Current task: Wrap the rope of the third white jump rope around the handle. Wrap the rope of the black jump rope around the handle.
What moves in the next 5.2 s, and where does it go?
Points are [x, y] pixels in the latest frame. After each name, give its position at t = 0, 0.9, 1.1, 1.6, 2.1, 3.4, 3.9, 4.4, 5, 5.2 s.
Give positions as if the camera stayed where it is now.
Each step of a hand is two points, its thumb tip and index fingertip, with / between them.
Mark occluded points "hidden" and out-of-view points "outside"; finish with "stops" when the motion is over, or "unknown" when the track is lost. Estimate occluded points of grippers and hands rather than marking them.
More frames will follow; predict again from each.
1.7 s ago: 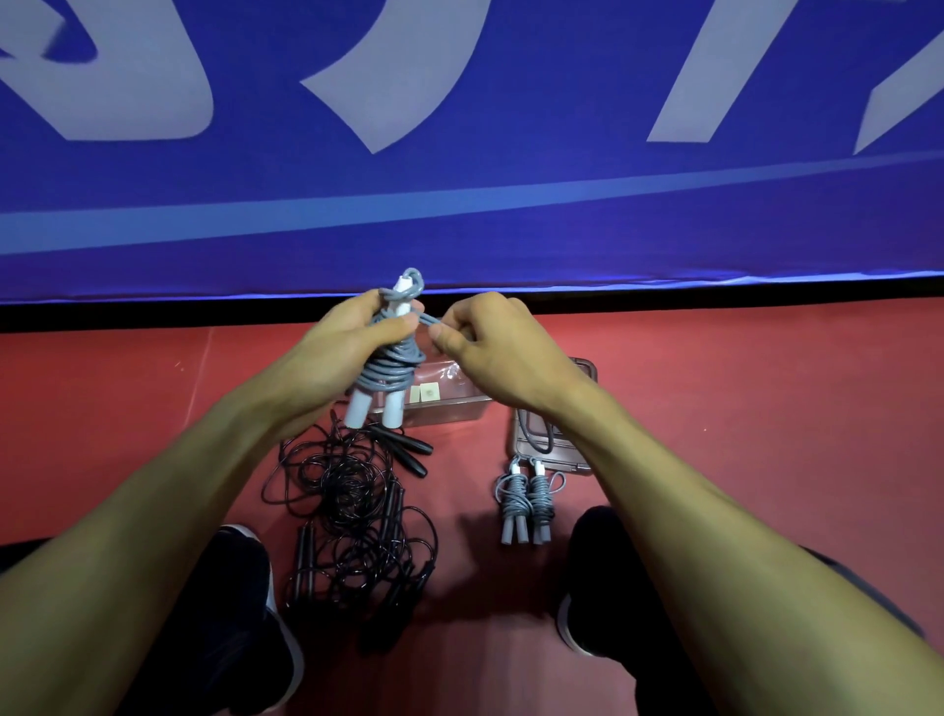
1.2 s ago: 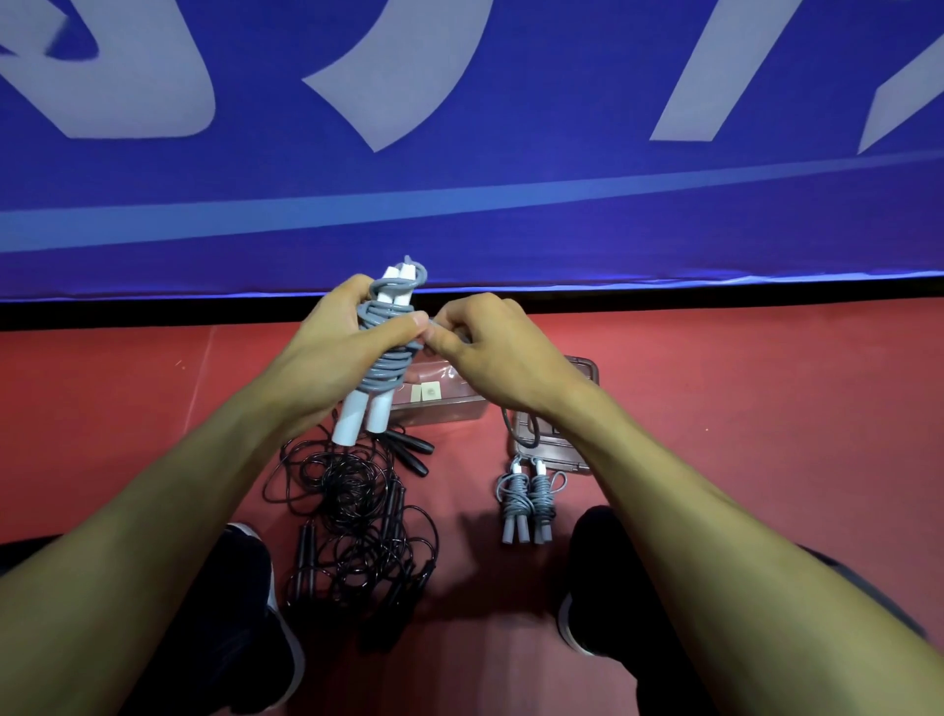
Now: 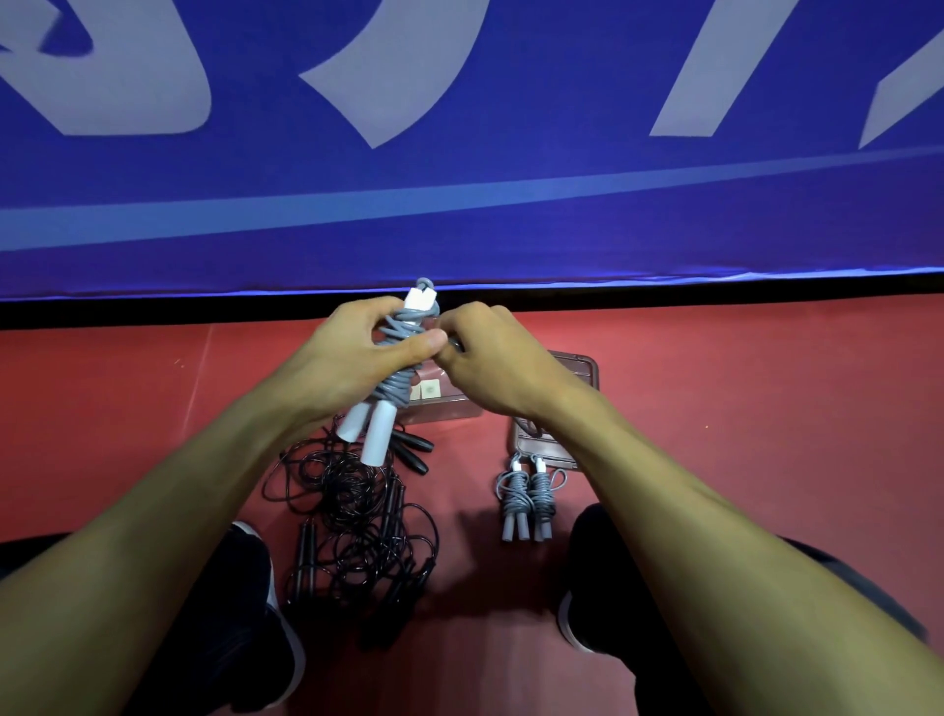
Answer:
white-handled jump rope with grey cord: [394, 372] [371, 342] [367, 347] [389, 357] [401, 361] [493, 506] [526, 579] stops
left hand: [460, 339]/[443, 323] [422, 300]/[415, 297] [421, 310]/[408, 299] [455, 329]/[439, 317] [433, 318]/[452, 317] [493, 472]/[497, 478] [523, 537]/[536, 553] [519, 543]/[527, 559] [393, 516]/[404, 512] [355, 540]/[371, 532]
right hand: [435, 336]/[452, 367] [435, 304]/[441, 355] [422, 307]/[445, 352] [438, 305]/[451, 353] [426, 294]/[454, 353] [496, 491]/[504, 510] [526, 565]/[527, 571] [517, 563]/[545, 561] [441, 503]/[441, 501] [414, 523]/[405, 514]

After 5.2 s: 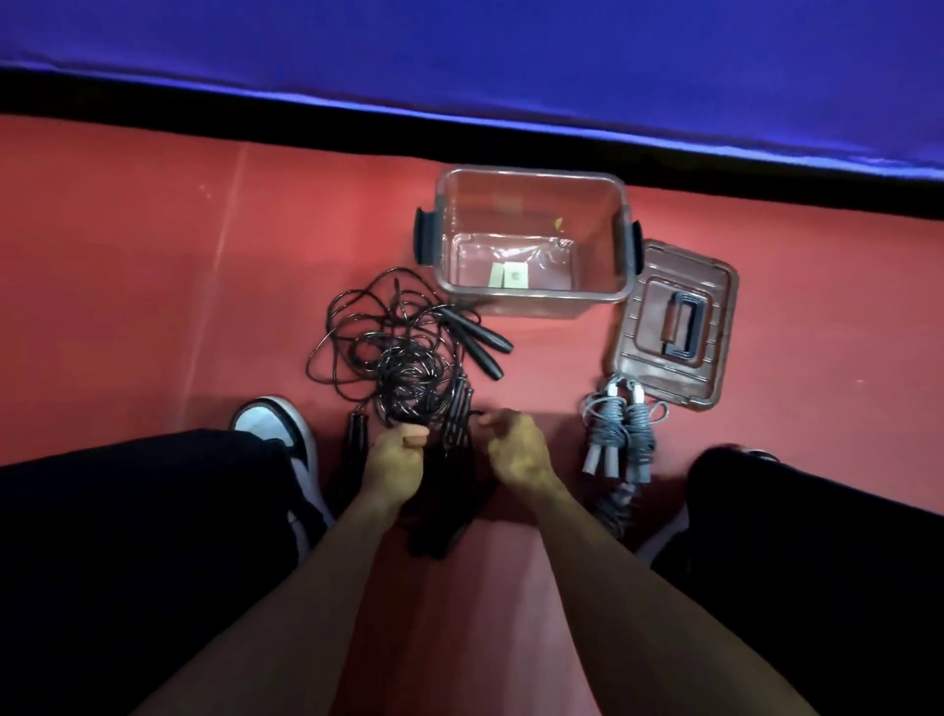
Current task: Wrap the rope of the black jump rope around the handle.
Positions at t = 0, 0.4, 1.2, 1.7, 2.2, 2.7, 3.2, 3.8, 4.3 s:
black jump rope with thick handles: [448, 514] [448, 514] [476, 524] [491, 515] [559, 471] [597, 376] [593, 281] [577, 206] [595, 238]
left hand: [417, 452]/[434, 443] [411, 491]/[436, 494] [463, 510]/[465, 490] [466, 471]/[479, 465] [624, 377]/[608, 412] [710, 362]/[710, 316] [692, 158]/[697, 235] [672, 15]/[720, 195] [750, 184]/[720, 130]
right hand: [489, 442]/[477, 429] [501, 493]/[497, 505] [488, 491]/[487, 490] [486, 472]/[494, 480] [580, 381]/[576, 413] [732, 204]/[694, 332] [729, 80]/[666, 139] outside/[769, 129] outside/[808, 139]

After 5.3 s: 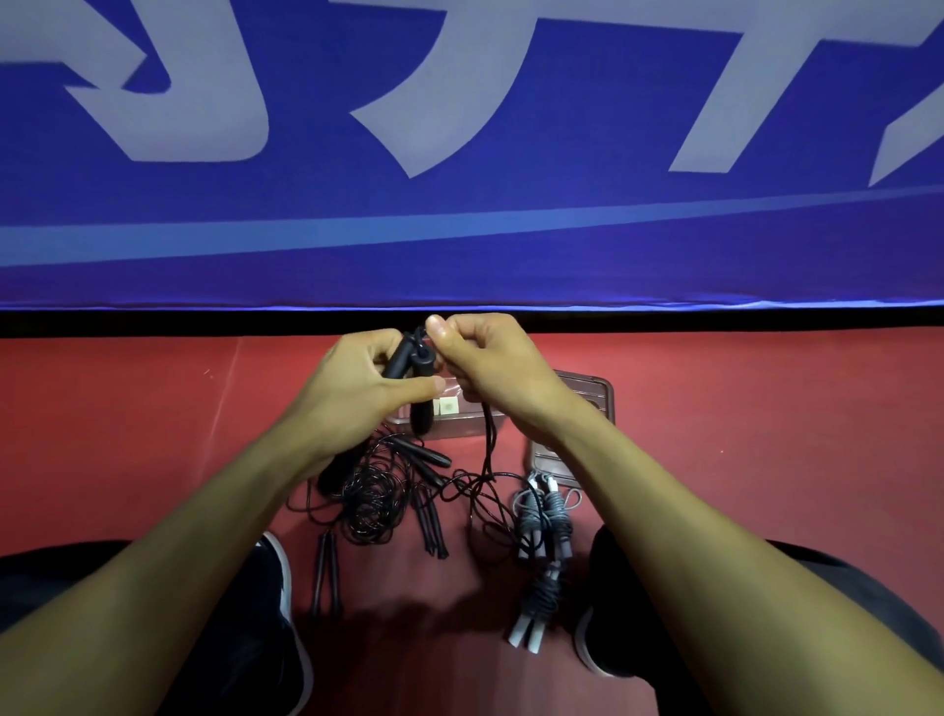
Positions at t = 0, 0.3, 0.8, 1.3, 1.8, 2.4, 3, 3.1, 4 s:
black jump rope with thick handles: [392, 399] [390, 392] [404, 391] [411, 408] [392, 425] [410, 406] [402, 406] [396, 403] [398, 398]
left hand: [453, 381]/[421, 378] [458, 362]/[420, 362] [449, 366]/[460, 366] [448, 350]/[461, 377] [464, 378]/[438, 380] [435, 356]/[425, 343] [446, 364]/[436, 375] [442, 365]/[443, 369] [419, 351]/[435, 349]
right hand: [430, 320]/[446, 368] [439, 315]/[465, 361] [452, 294]/[463, 349] [456, 296]/[462, 351] [447, 301]/[460, 350] [452, 320]/[458, 377] [427, 328]/[432, 379] [426, 331]/[433, 367] [436, 323]/[444, 368]

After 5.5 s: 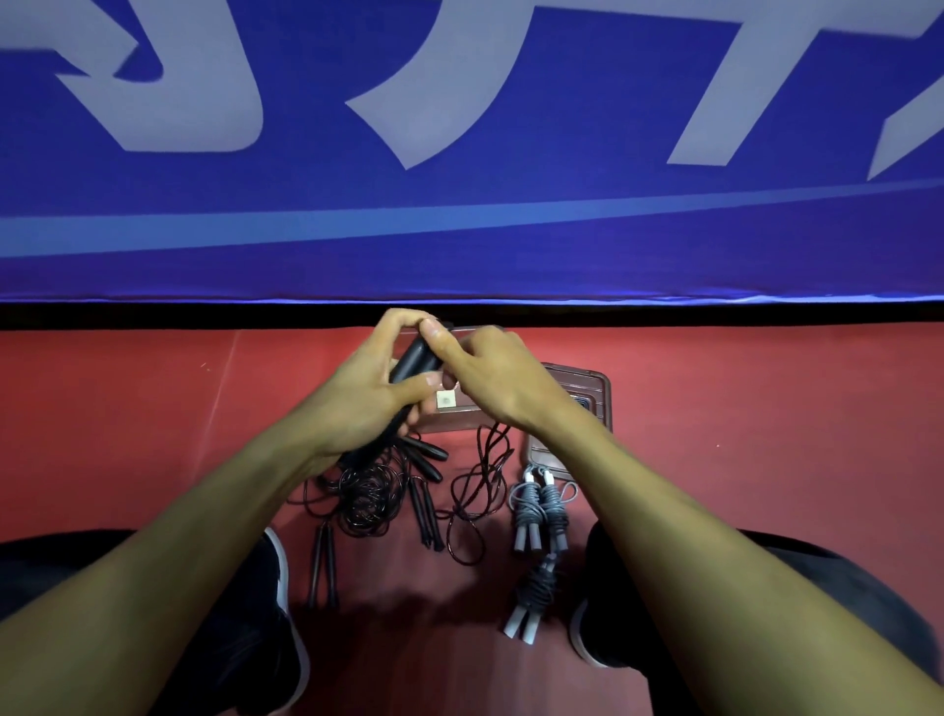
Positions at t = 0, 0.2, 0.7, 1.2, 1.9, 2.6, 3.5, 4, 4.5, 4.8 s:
black jump rope with thick handles: [398, 387] [396, 379] [399, 374] [404, 386] [417, 375] [421, 361] [414, 371] [419, 365] [415, 370] [409, 374]
left hand: [441, 375]/[444, 335] [411, 331]/[428, 359] [438, 373]/[430, 375] [433, 343]/[459, 363] [442, 378]/[434, 377] [419, 325]/[428, 385] [442, 391]/[443, 365] [437, 353]/[445, 357] [429, 336]/[444, 371] [440, 366]/[439, 359]
right hand: [422, 319]/[454, 388] [432, 304]/[456, 370] [416, 316]/[448, 374] [421, 306]/[457, 359] [422, 307]/[444, 351] [437, 295]/[462, 330] [400, 328]/[436, 349] [425, 306]/[448, 340] [424, 308]/[447, 336] [416, 316]/[429, 333]

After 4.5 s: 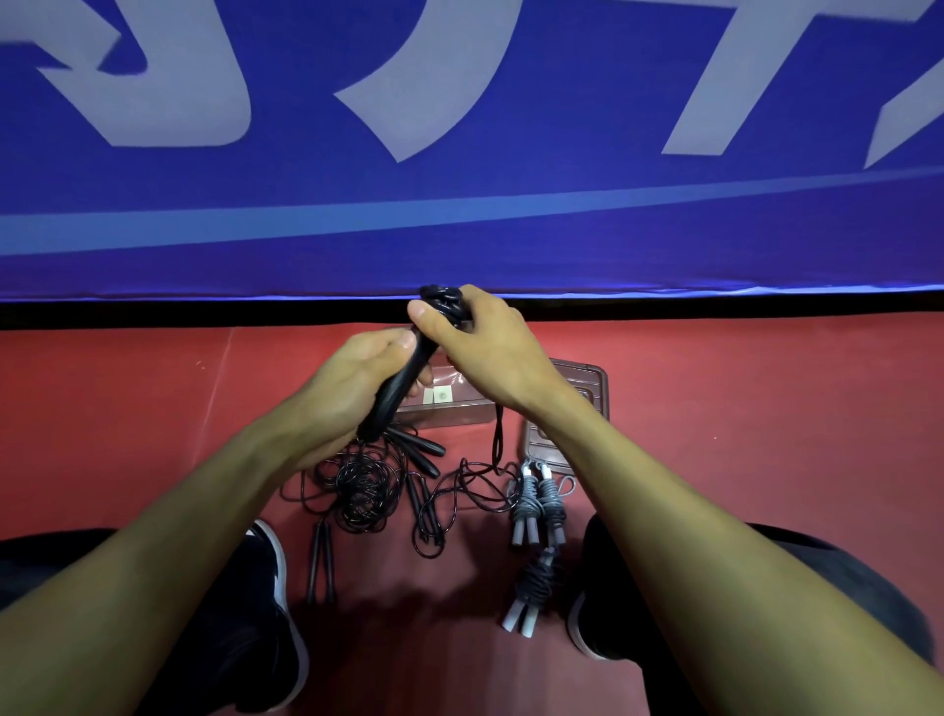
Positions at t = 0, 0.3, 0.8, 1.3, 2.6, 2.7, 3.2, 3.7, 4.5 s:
black jump rope with thick handles: [406, 365] [400, 368] [402, 382] [402, 370] [391, 362] [392, 359] [391, 354] [386, 347] [401, 368]
left hand: [419, 330]/[435, 365] [432, 360]/[430, 353] [446, 384]/[451, 358] [445, 360]/[456, 325] [425, 352]/[425, 327] [423, 352]/[425, 324] [395, 305]/[429, 325] [386, 308]/[417, 331] [431, 342]/[430, 333]
right hand: [414, 301]/[438, 330] [406, 310]/[420, 327] [390, 327]/[414, 321] [406, 313]/[435, 320] [409, 309]/[434, 355] [409, 308]/[433, 355] [428, 304]/[433, 357] [438, 312]/[424, 357] [432, 326]/[441, 374]

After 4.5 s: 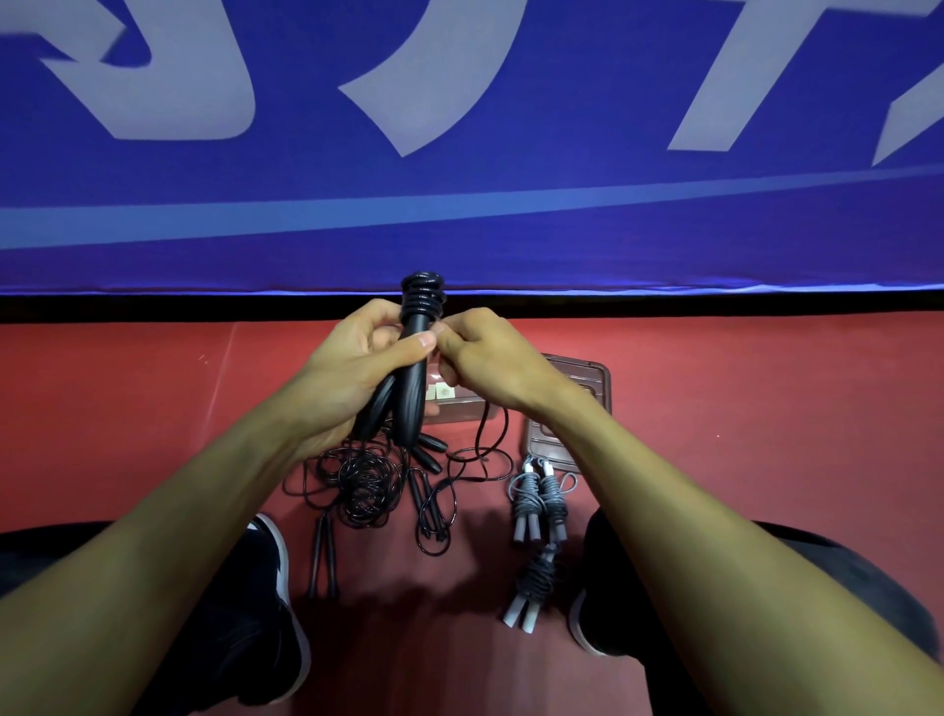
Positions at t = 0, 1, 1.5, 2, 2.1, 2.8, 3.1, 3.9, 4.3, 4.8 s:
black jump rope with thick handles: [406, 363] [401, 376] [401, 356] [406, 350] [403, 353] [396, 354] [398, 356] [384, 363] [395, 367] [383, 378]
left hand: [436, 338]/[435, 328] [431, 377]/[421, 336] [425, 333]/[439, 318] [433, 336]/[442, 316] [431, 342]/[427, 317] [416, 302]/[440, 329] [411, 321]/[439, 330] [438, 325]/[435, 328] [415, 314]/[432, 320] [431, 345]/[414, 333]
right hand: [436, 321]/[446, 370] [389, 334]/[399, 374] [410, 300]/[430, 357] [424, 289]/[442, 352] [424, 292]/[441, 354] [421, 291]/[441, 354] [425, 293]/[438, 361] [419, 302]/[440, 376] [425, 303]/[434, 381] [427, 323]/[438, 386]

